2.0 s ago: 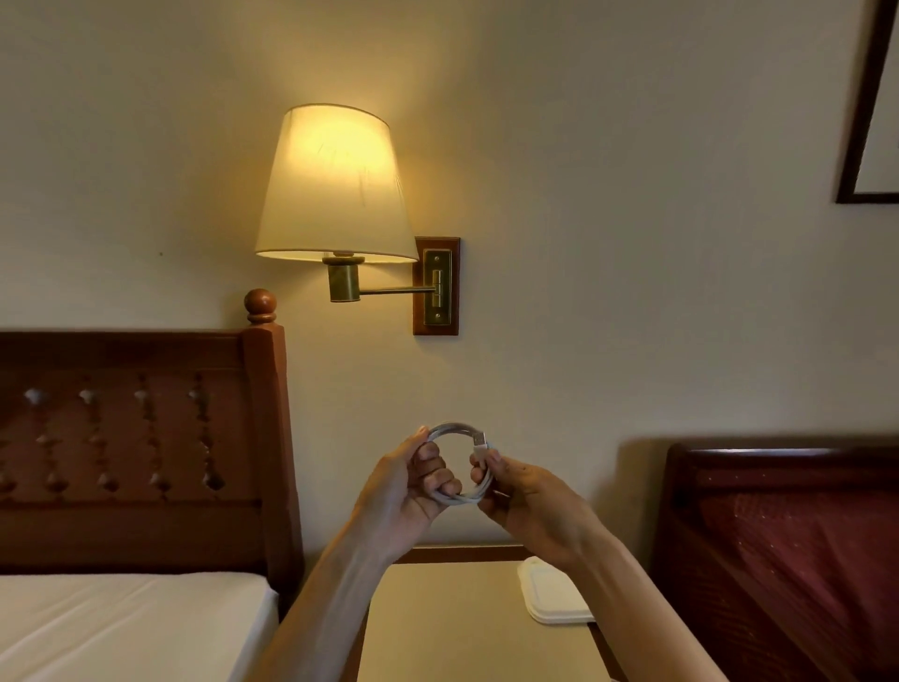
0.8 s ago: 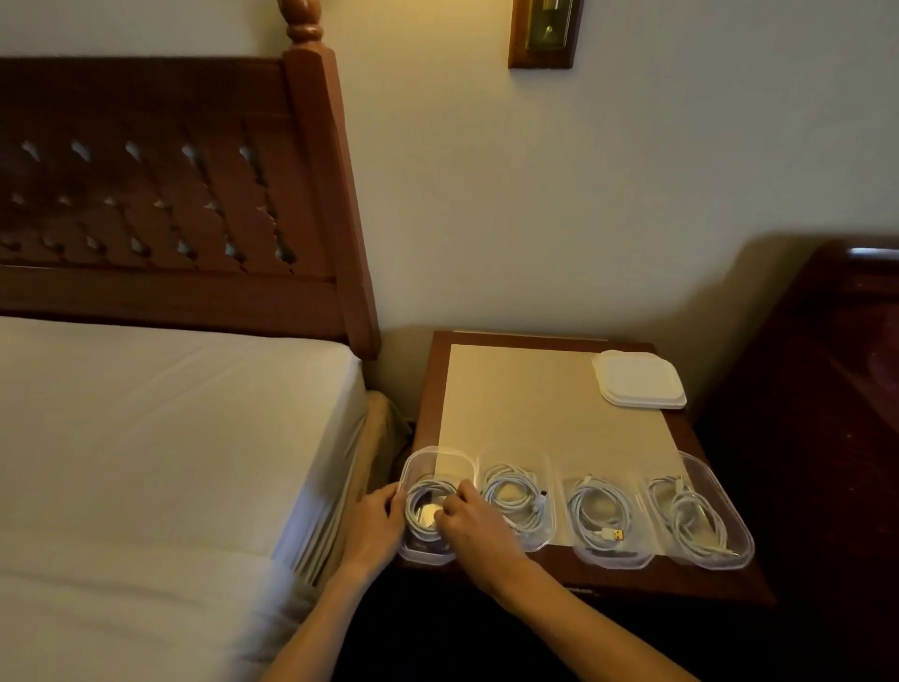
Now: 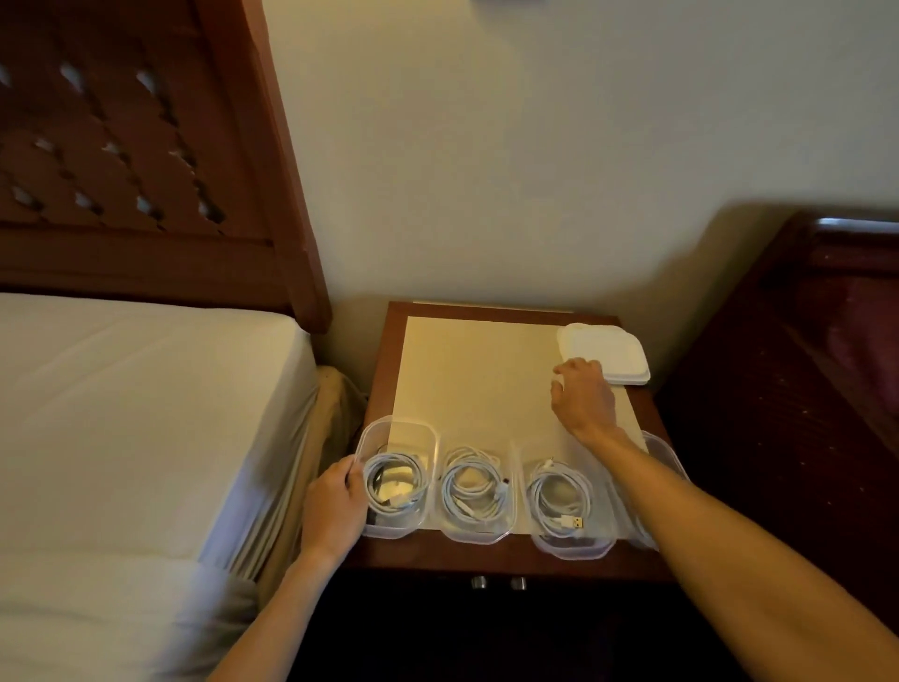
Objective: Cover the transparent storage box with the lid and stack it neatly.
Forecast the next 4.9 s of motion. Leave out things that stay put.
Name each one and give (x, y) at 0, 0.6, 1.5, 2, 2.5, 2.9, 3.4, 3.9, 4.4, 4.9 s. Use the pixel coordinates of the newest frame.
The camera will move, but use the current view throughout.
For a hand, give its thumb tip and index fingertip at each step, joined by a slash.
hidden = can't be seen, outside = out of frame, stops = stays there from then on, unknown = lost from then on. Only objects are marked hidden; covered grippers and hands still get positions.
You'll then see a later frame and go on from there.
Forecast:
white plastic lid: (605, 352) (611, 360) (445, 401) (392, 480) (394, 476) (391, 472) stops
left hand: (358, 462)/(375, 474) (362, 466)/(373, 461) (381, 392)/(404, 383) (360, 451)/(359, 462) (361, 453)/(360, 462) (361, 452)/(359, 454) (371, 450)/(361, 420) (363, 450)/(363, 417) (415, 453)/(416, 422) (417, 456)/(417, 418)
right hand: (556, 378)/(558, 368) (572, 375)/(584, 364) (496, 367)/(483, 358) (421, 434)/(417, 416) (425, 436)/(420, 417) (420, 428)/(417, 413) (378, 460)/(394, 415) (457, 391)/(464, 363) (537, 436)/(566, 402) (556, 415)/(557, 411)

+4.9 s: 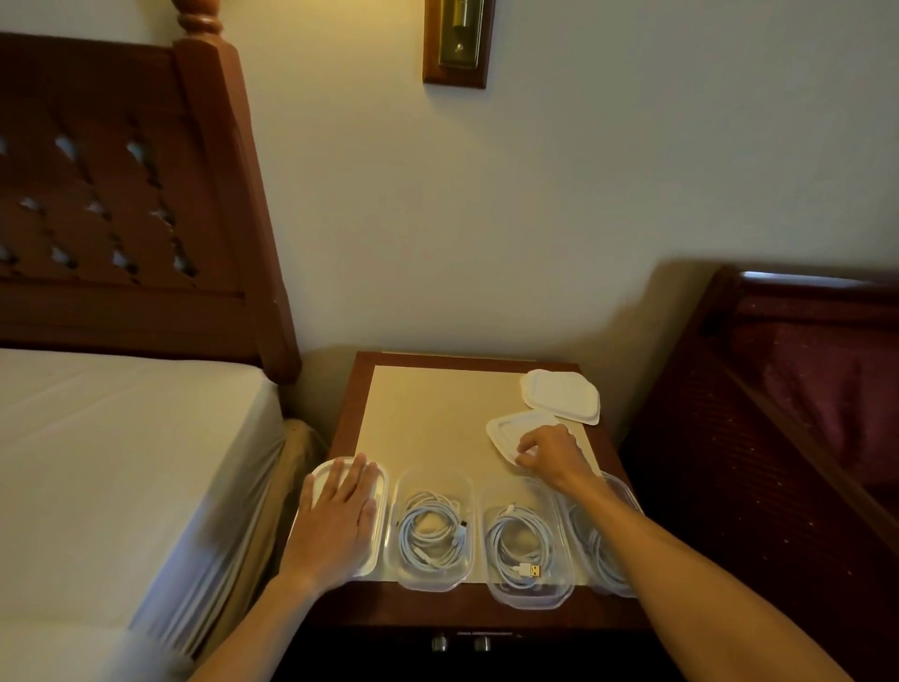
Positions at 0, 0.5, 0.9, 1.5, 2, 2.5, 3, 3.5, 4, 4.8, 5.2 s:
white plastic lid: (527, 437) (493, 401) (447, 499) (439, 523) (439, 523) (427, 521) stops
white plastic lid: (562, 394) (562, 394) (562, 394) (562, 394) (562, 394) (562, 394) (562, 394) (558, 389) (559, 381) (532, 539) (527, 539)
left hand: (371, 498)/(376, 460) (432, 400)/(429, 370) (413, 453)/(411, 452) (415, 504)/(413, 473) (416, 516)/(415, 464) (411, 498)/(400, 456) (410, 502)/(398, 456) (464, 497)/(455, 460) (463, 500)/(455, 459) (510, 527)/(504, 494) (492, 541)/(490, 517)
right hand: (516, 457)/(518, 452) (537, 387)/(520, 390) (481, 454)/(477, 448) (476, 487)/(465, 461) (473, 487)/(463, 470) (433, 514)/(441, 464) (434, 484)/(441, 444) (548, 414)/(566, 381) (568, 378)/(569, 376) (568, 526)/(573, 481) (558, 524)/(545, 474)

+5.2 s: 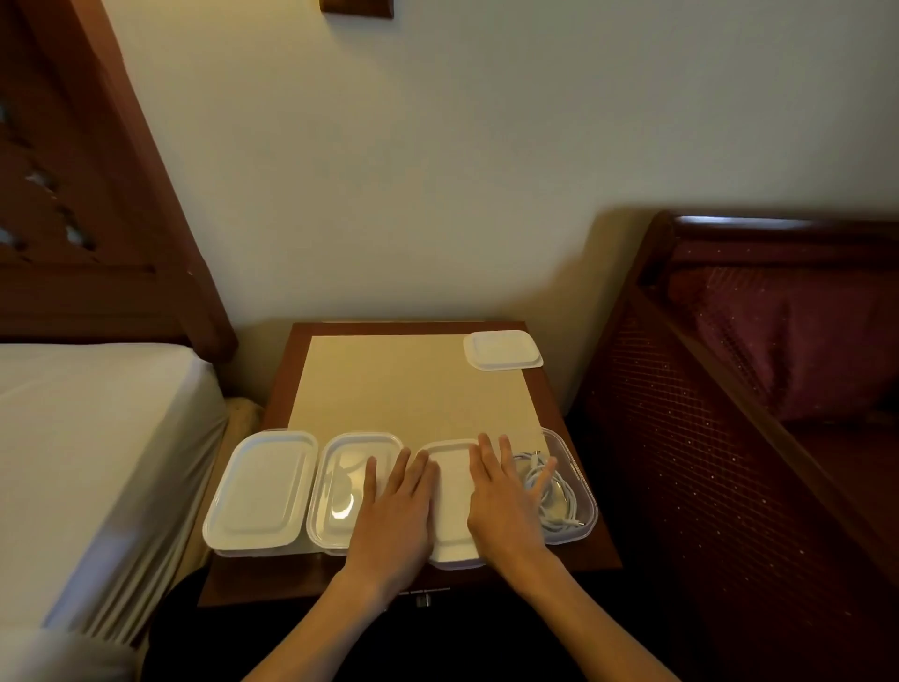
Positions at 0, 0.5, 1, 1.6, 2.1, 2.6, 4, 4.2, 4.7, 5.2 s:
transparent storage box: (353, 509) (353, 509) (362, 506) (365, 473) stops
transparent storage box: (458, 519) (458, 519) (453, 516) (445, 470) stops
white plastic lid: (353, 491) (353, 491) (363, 488) (365, 457) stops
white plastic lid: (458, 501) (454, 506) (453, 500) (445, 456) stops
white plastic lid: (503, 349) (503, 349) (503, 349) (503, 349) (504, 358) (498, 341) (547, 488) (547, 489) (550, 494) (565, 485)
left hand: (423, 506)/(424, 482) (431, 479)/(428, 446) (399, 473)/(390, 435) (401, 439)/(389, 406) (441, 439)/(427, 402) (443, 446)/(428, 415) (518, 475)/(511, 436) (531, 455)/(520, 417) (542, 476)/(518, 460) (407, 430)/(401, 407)
right hand: (489, 483)/(477, 435) (479, 517)/(473, 466) (426, 486)/(426, 442) (427, 416)/(431, 390) (480, 366)/(501, 366) (504, 339)/(504, 331) (550, 430)/(558, 448) (556, 448)/(565, 458) (569, 450)/(571, 459) (514, 454)/(519, 432)

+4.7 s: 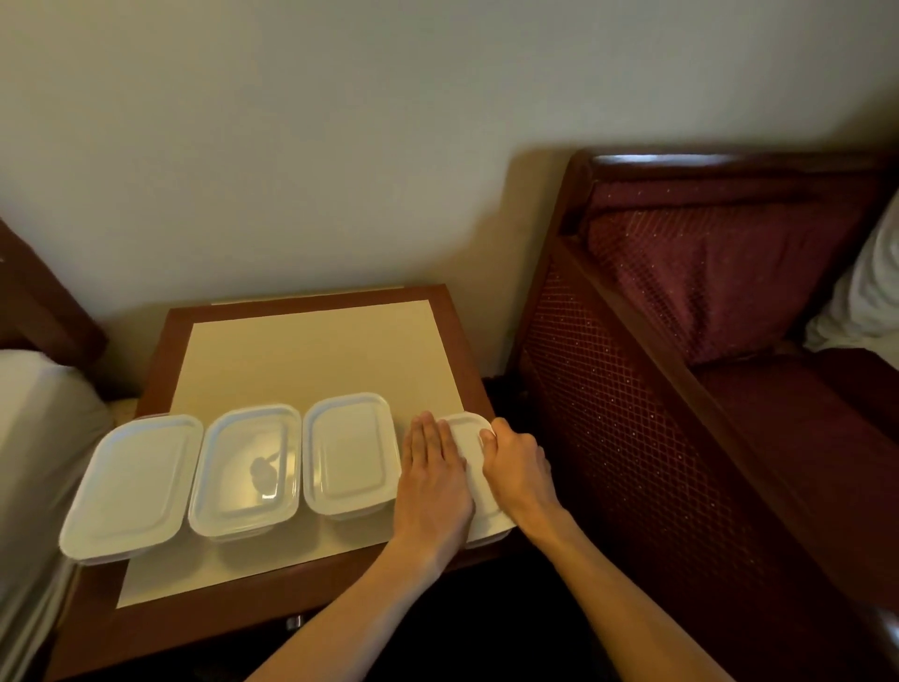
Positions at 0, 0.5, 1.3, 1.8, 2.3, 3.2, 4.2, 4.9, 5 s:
transparent storage box: (135, 508) (135, 508) (182, 514) (215, 520) (209, 538) stops
transparent storage box: (249, 489) (249, 489) (213, 453) (235, 477) (195, 517) stops
transparent storage box: (351, 471) (351, 471) (351, 471) (351, 471) (356, 472) (219, 461) (227, 472) stops
transparent storage box: (466, 498) (472, 492) (453, 502) (453, 502) (453, 502) (453, 502) (362, 440) (196, 443) (200, 444)
white plastic lid: (132, 487) (132, 487) (189, 483) (218, 498) (246, 512) hidden hidden hidden hidden
white plastic lid: (246, 471) (246, 471) (229, 423) (248, 447) (252, 445) hidden hidden hidden hidden
white plastic lid: (351, 453) (351, 453) (351, 453) (351, 453) (360, 450) (237, 422) (251, 417) hidden hidden
white plastic lid: (465, 480) (472, 477) (454, 484) (454, 484) (454, 484) (454, 484) (365, 410) (196, 405) (196, 408)
left hand: (456, 460)/(435, 441) (290, 434)/(283, 407) (137, 502)/(155, 473) (182, 494)/(202, 476) (166, 498)/(172, 473) (182, 508)/(178, 469) (184, 510)/(186, 472) (186, 505)/(182, 467) (157, 495)/(157, 464)
right hand: (486, 427)/(490, 434) (420, 444)/(426, 417) (219, 492)/(192, 432) (261, 538)/(214, 480) (325, 506)/(318, 441) (176, 504)/(145, 438) (300, 404)/(385, 341) (94, 399)/(213, 319) (94, 381)/(228, 308)

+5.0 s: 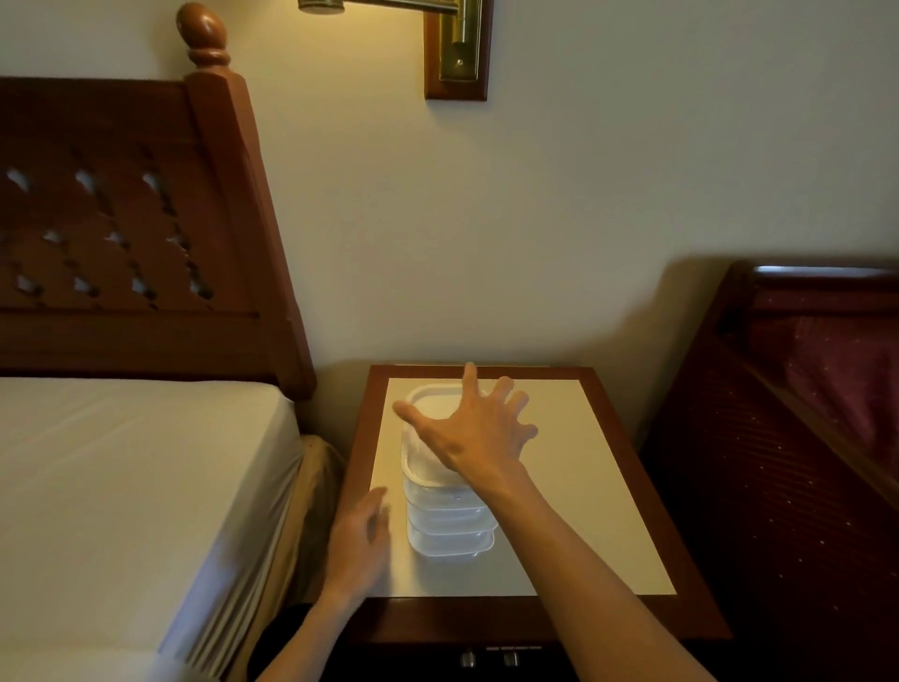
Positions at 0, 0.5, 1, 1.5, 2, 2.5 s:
transparent storage box: (451, 544) (451, 544) (451, 544) (454, 542) (436, 494) (426, 411)
transparent storage box: (451, 523) (451, 523) (451, 523) (455, 522) (436, 474) (426, 390)
transparent storage box: (449, 499) (454, 498) (454, 499) (455, 500) (436, 452) (425, 373)
transparent storage box: (452, 464) (454, 462) (456, 463) (454, 464) (438, 428) (426, 355)
white plastic lid: (452, 436) (452, 434) (454, 435) (454, 437) (440, 407) (425, 340)
left hand: (387, 506)/(383, 482) (410, 390)/(427, 408) (413, 382)/(434, 399) (419, 463)/(432, 464) (395, 482)/(390, 471) (394, 411)/(385, 407)
right hand: (405, 404)/(474, 365) (485, 388)/(468, 418) (494, 367)/(457, 411) (449, 557)/(474, 552) (491, 479)/(482, 482) (471, 400)/(465, 407)

